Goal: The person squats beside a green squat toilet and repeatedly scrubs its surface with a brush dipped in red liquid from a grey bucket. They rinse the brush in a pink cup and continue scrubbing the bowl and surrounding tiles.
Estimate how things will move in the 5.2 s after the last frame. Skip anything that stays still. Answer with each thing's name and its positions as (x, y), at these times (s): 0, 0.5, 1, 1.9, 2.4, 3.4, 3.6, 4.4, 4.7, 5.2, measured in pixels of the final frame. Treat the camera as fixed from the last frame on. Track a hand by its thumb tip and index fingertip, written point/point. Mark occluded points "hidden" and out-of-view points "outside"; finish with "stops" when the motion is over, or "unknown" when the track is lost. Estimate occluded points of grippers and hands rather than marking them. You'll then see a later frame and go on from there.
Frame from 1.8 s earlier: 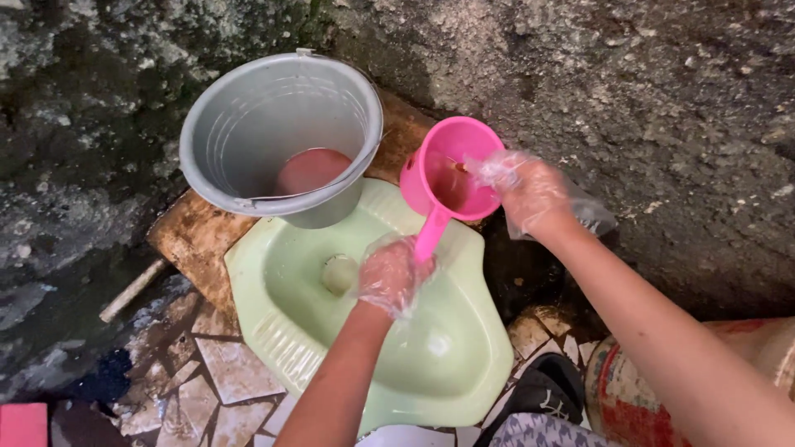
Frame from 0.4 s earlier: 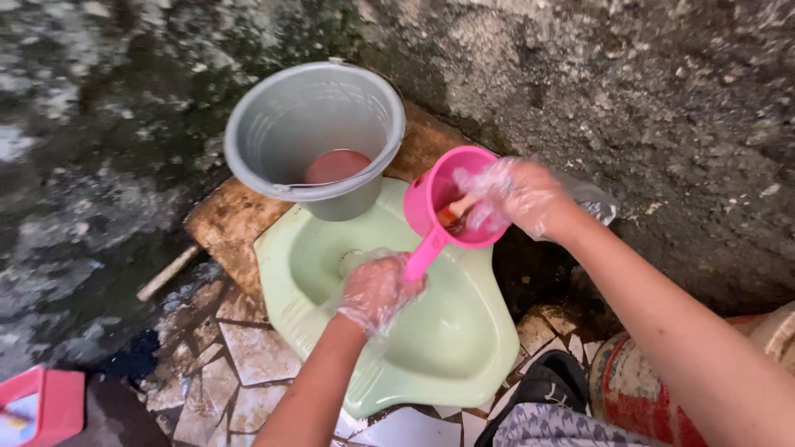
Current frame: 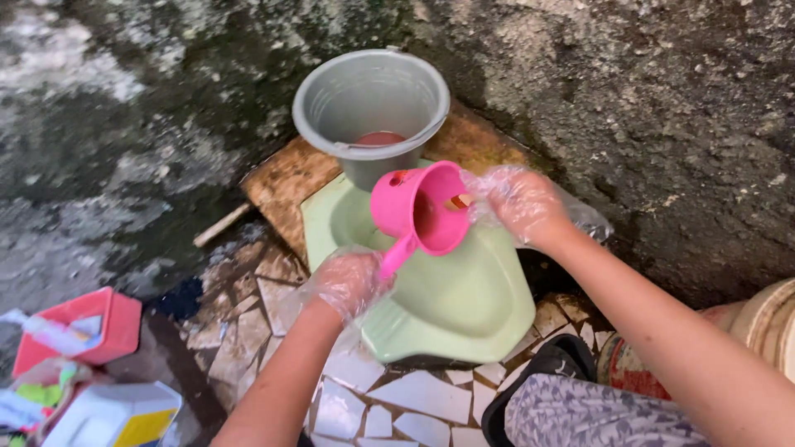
pink plastic dipper cup: (420, 209) (361, 254) (355, 248) (520, 216) hidden outside outside outside outside outside
wooden paintbrush with red tip: (462, 201) (414, 230) (411, 234) (520, 222) (764, 252) outside outside outside outside outside
left hand: (392, 280)/(380, 269) (351, 298)/(346, 295) (346, 292)/(348, 292) (434, 275)/(422, 269) (652, 258)/(586, 246) outside outside/(779, 372) (733, 410)/(693, 396) (770, 416)/(723, 406) outside/(728, 345)
right hand: (488, 191)/(474, 189) (441, 232)/(435, 226) (435, 238)/(428, 234) (535, 212)/(530, 215) outside outside outside outside outside outside

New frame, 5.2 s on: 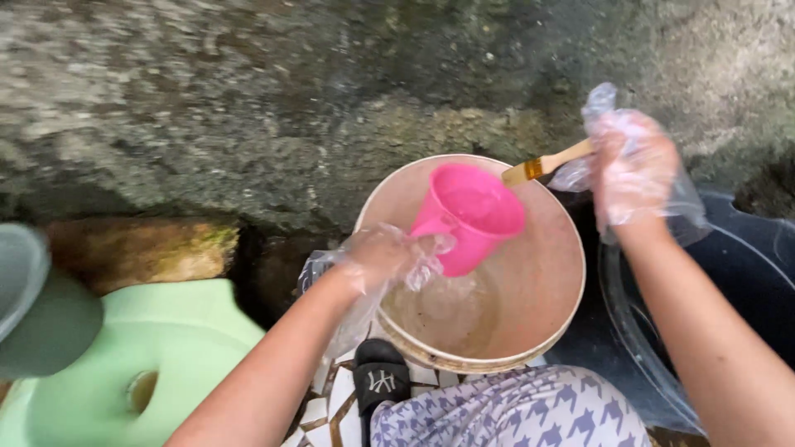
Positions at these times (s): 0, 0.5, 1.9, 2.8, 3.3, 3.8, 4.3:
pink plastic dipper cup: (468, 217) outside (7, 308) (4, 347) stops
grey plastic bucket: (37, 308) (37, 308) (37, 308) (37, 308) (56, 327) outside outside
wooden paintbrush with red tip: (550, 161) (431, 53) (210, 264) (107, 253) (82, 261) (27, 372) (50, 433)
left hand: (431, 245)/(406, 260) (232, 203)/(255, 246) (259, 297)/(261, 287) (84, 344)/(117, 346) (40, 374)/(61, 374) outside outside
right hand: (605, 132)/(598, 137) outside/(514, 9) (217, 248)/(220, 238) (143, 227)/(143, 229) (151, 259)/(144, 253) (101, 347)/(83, 342) (89, 408)/(94, 403)

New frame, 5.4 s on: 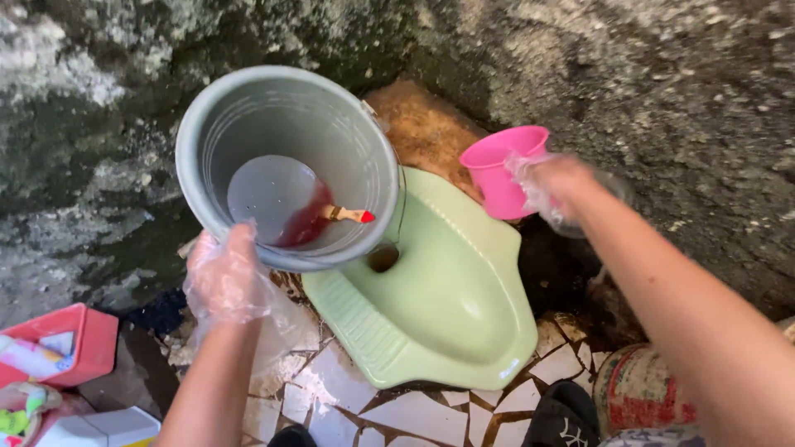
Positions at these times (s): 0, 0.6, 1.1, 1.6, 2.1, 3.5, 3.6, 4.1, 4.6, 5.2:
pink plastic dipper cup: (504, 171) (461, 152) (420, 133) (372, 141) (338, 163) (357, 254) (368, 264) (428, 305) (488, 337) (446, 331)
grey plastic bucket: (288, 169) (245, 170) (204, 181) (161, 201) (133, 219) (211, 256) (223, 260) (267, 265) (300, 284) (298, 283)
left hand: (246, 227)/(248, 219) (212, 231)/(209, 225) (175, 249)/(172, 245) (135, 270)/(136, 265) (111, 290)/(113, 295) (184, 300)/(180, 297) (196, 301)/(192, 296) (236, 295)/(232, 284) (262, 305)/(262, 293) (267, 305)/(268, 293)
right hand: (514, 165)/(513, 172) (467, 148)/(479, 157) (430, 138)/(448, 145) (389, 139)/(419, 142) (359, 163)/(390, 158) (386, 257)/(409, 238) (394, 260)/(417, 243) (453, 284)/(475, 266) (513, 302)/(527, 290) (506, 307)/(504, 286)

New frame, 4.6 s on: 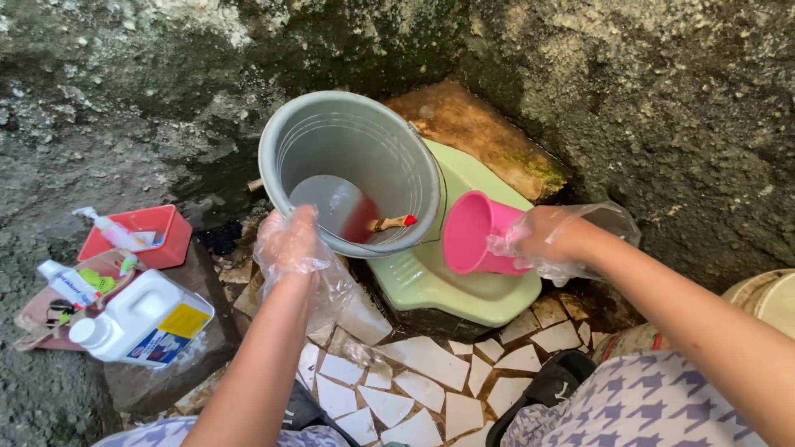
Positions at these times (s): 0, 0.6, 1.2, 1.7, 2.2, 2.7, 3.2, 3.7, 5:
pink plastic dipper cup: (483, 235) (459, 238) (444, 235) (457, 245) (524, 246) (546, 187) (512, 119) (506, 104) (550, 153)
grey plastic bucket: (350, 174) (353, 177) (347, 174) (348, 168) (377, 153) (415, 135) (351, 122) (305, 128) (364, 147)
left hand: (308, 207)/(308, 203) (313, 208)/(312, 204) (309, 204)/(306, 203) (310, 198)/(307, 194) (340, 182)/(336, 181) (378, 162)/(372, 168) (316, 153)/(311, 154) (268, 162)/(265, 162) (319, 181)/(320, 182)
right hand: (509, 250)/(522, 248) (501, 255)/(503, 243) (482, 256)/(487, 250) (493, 268)/(496, 255) (566, 271)/(568, 260) (562, 221)/(572, 213) (522, 170)/(525, 165) (512, 150)/(518, 141) (595, 183)/(591, 193)

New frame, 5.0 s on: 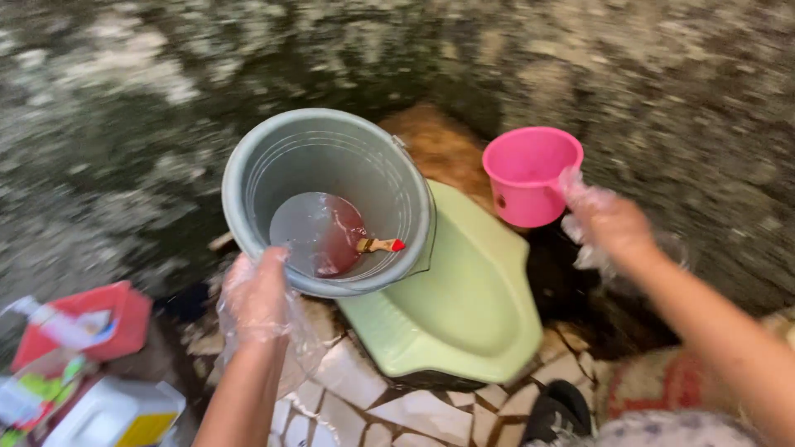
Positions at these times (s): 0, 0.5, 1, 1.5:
pink plastic dipper cup: (532, 176) (780, 201) outside (745, 391)
grey plastic bucket: (328, 202) (577, 171) (676, 193) (689, 223)
left hand: (280, 251)/(282, 249) (510, 192)/(492, 194) (611, 203)/(578, 195) (629, 228)/(597, 220)
right hand: (583, 206)/(580, 215) outside outside (750, 383)/(763, 391)

